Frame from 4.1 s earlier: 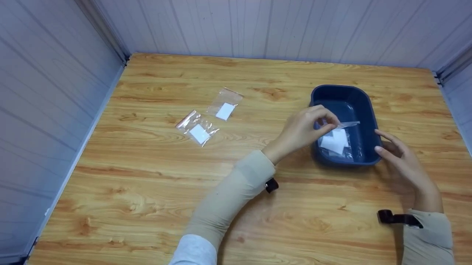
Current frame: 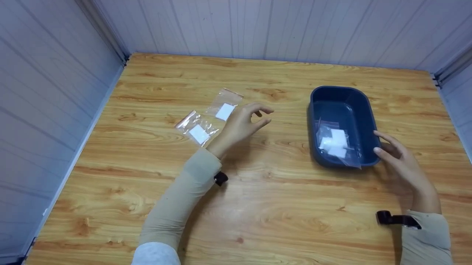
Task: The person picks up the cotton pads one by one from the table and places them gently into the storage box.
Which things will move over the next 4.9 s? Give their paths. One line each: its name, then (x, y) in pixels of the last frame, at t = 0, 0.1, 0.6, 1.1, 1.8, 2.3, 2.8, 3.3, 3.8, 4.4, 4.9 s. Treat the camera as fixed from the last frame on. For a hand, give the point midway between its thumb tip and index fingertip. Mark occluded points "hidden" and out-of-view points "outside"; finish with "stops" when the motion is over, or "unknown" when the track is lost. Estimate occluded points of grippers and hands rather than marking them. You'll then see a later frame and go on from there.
cotton pad in clear zip bag: (198, 130) (198, 130) (198, 130) (198, 130) (198, 130) (198, 130) (197, 130) (200, 131) (200, 130) (203, 131) (207, 124)
left hand: (269, 114) (265, 115) (248, 118) (226, 119) (197, 122) (188, 126) (188, 125) (190, 126) (189, 128) (190, 127) (192, 120)

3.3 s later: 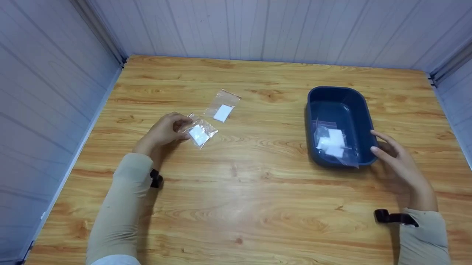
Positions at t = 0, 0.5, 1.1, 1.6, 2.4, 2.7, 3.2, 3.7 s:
cotton pad in clear zip bag: (198, 132) (198, 131) (201, 132) (205, 125) (231, 121) (243, 121) (258, 125) (273, 125)
left hand: (188, 128) (187, 130) (188, 129) (190, 122) (215, 118) (225, 118) (241, 121) (256, 121)

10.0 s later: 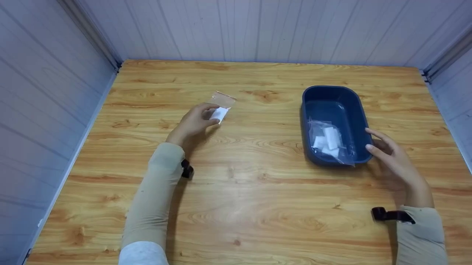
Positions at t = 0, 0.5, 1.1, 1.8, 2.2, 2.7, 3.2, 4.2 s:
cotton pad in clear zip bag: (220, 108) (220, 107) (220, 107) (221, 106) (221, 104) (224, 106) (231, 109) (266, 103)
left hand: (217, 113) (218, 113) (219, 116) (216, 114) (212, 109) (212, 104) (222, 100) (251, 91)

